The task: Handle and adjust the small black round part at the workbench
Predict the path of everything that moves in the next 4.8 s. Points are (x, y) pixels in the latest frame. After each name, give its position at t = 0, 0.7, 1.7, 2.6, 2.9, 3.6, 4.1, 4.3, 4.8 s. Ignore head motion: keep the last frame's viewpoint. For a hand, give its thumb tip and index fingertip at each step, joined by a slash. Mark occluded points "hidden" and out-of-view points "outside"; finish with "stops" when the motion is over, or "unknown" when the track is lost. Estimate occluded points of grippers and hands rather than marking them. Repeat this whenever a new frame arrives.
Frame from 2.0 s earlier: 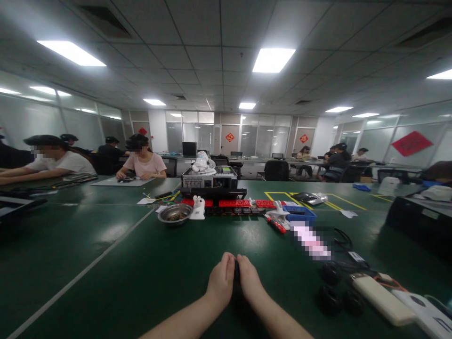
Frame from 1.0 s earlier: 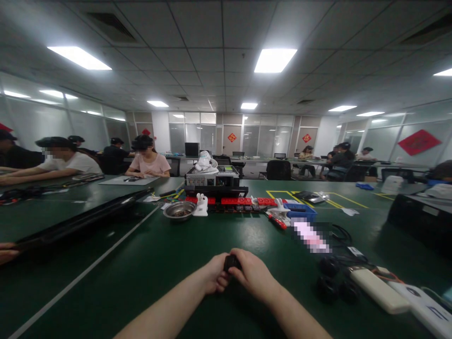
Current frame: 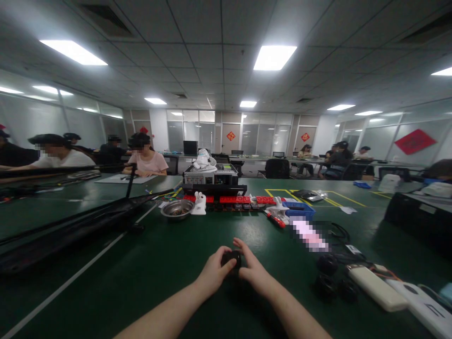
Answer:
left hand: (237, 260)/(234, 254) (230, 247)/(235, 253) (229, 250)/(231, 252) (230, 253)/(232, 254) (235, 271)/(237, 250) (233, 263)/(234, 250) (234, 258)/(233, 247) (229, 249)/(234, 256) (235, 271)/(235, 251)
right hand: (239, 266)/(235, 240) (237, 258)/(237, 245) (238, 261)/(236, 239) (238, 267)/(234, 243) (242, 246)/(237, 257) (237, 258)/(237, 242) (238, 253)/(236, 256) (238, 262)/(236, 250) (241, 248)/(238, 260)

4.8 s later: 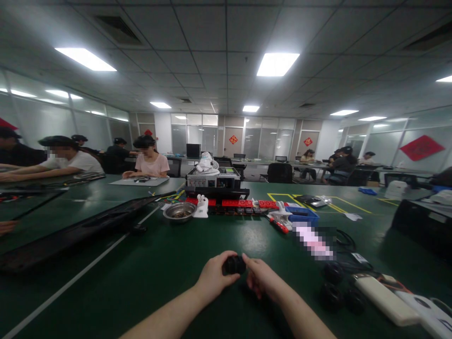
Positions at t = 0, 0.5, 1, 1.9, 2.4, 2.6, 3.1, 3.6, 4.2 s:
small black round part: (234, 266) (234, 260) (237, 268) (233, 262) (229, 260) (231, 261) (229, 260) (238, 254) (236, 254)
left hand: (238, 276)/(238, 256) (234, 254)/(236, 260) (241, 279)/(241, 261) (239, 266)/(236, 256) (232, 252)/(231, 255) (236, 261)/(234, 255) (230, 251)/(229, 257) (239, 249)/(240, 251) (240, 263)/(239, 248)
right hand: (243, 253)/(241, 266) (239, 272)/(239, 258) (243, 253)/(237, 272) (241, 252)/(239, 267) (237, 260)/(236, 252) (241, 254)/(240, 268) (234, 267)/(233, 252) (244, 254)/(243, 249) (249, 249)/(243, 256)

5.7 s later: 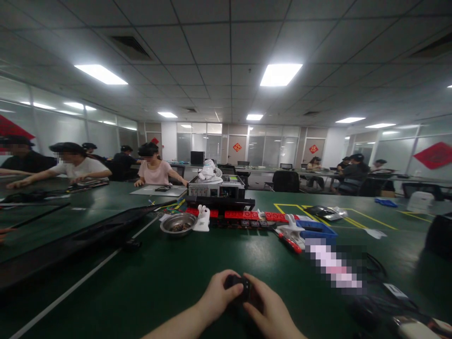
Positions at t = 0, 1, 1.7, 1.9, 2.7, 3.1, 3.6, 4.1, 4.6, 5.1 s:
small black round part: (239, 287) (240, 287) (240, 289) (242, 288) (242, 289) (244, 296) (240, 286) (239, 289) stops
left hand: (244, 286)/(242, 280) (246, 298)/(244, 279) (246, 294)/(244, 280) (248, 303)/(247, 278) (249, 297)/(248, 282) (252, 319)/(249, 280) (246, 295)/(244, 276) (248, 301)/(245, 280) (247, 300)/(245, 277) (250, 303)/(245, 276)
right hand: (248, 304)/(245, 276) (254, 282)/(249, 282) (248, 302)/(248, 278) (254, 282)/(251, 285) (249, 298)/(250, 273) (253, 282)/(251, 298) (253, 285)/(250, 274) (249, 290)/(248, 287) (260, 275)/(254, 298) (253, 285)/(247, 289)

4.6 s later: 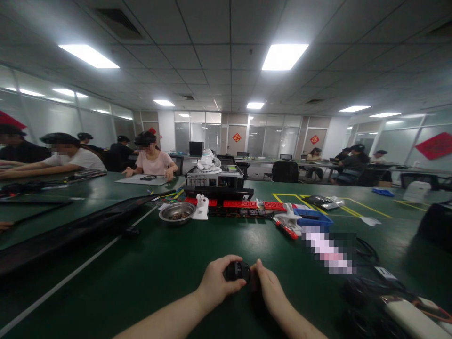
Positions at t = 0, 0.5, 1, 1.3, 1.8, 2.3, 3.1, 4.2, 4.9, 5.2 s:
left hand: (243, 283)/(242, 262) (246, 285)/(242, 261) (244, 287)/(242, 260) (241, 274)/(241, 261) (243, 278)/(242, 263) (243, 274)/(242, 267) (241, 269)/(240, 264) (243, 273)/(241, 262) (241, 270)/(239, 264) (242, 277)/(239, 258)
right hand: (257, 260)/(250, 281) (249, 269)/(243, 272) (253, 262)/(251, 279) (245, 277)/(242, 273) (249, 266)/(247, 280) (243, 281)/(240, 268) (244, 285)/(243, 267) (250, 269)/(249, 254) (244, 280)/(244, 260) (251, 264)/(248, 275)

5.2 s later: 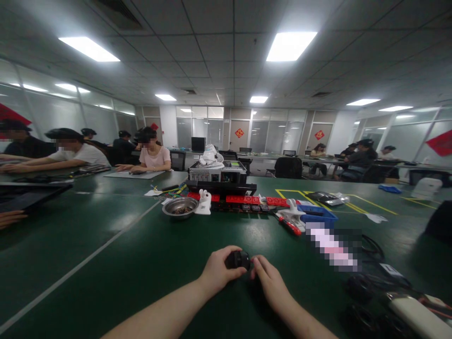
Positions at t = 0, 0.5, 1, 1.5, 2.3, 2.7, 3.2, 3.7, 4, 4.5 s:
small black round part: (239, 261) (240, 265) (242, 267) (239, 265) (240, 265) (241, 266) (242, 268) (244, 269) (240, 267) (237, 260)
left hand: (245, 271)/(243, 253) (243, 264)/(243, 257) (249, 280)/(248, 256) (244, 263)/(244, 258) (247, 273)/(246, 261) (248, 274)/(246, 261) (248, 273)/(248, 269) (250, 284)/(249, 258) (244, 268)/(246, 260) (242, 259)/(241, 253)
right hand: (254, 258)/(252, 269) (249, 274)/(245, 257) (253, 262)/(249, 262) (248, 276)/(247, 255) (249, 272)/(246, 255) (251, 264)/(247, 259) (250, 267)/(247, 270) (250, 266)/(247, 267) (247, 276)/(243, 258) (252, 264)/(249, 263)

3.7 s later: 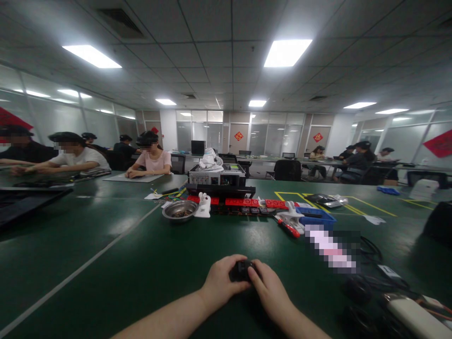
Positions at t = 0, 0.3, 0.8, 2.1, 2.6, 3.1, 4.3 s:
small black round part: (242, 271) (239, 269) (236, 262) (239, 268) (239, 268) (239, 269) (241, 276)
left hand: (249, 286)/(247, 260) (243, 269)/(244, 262) (241, 261)/(240, 255) (241, 262)/(243, 261) (245, 272)/(244, 262) (241, 260)/(244, 263) (247, 278)/(247, 270)
right hand: (249, 268)/(246, 269) (245, 278)/(242, 260) (250, 266)/(248, 265) (247, 275)/(244, 265) (249, 267)/(246, 269) (246, 282)/(243, 261) (292, 237)/(287, 225)

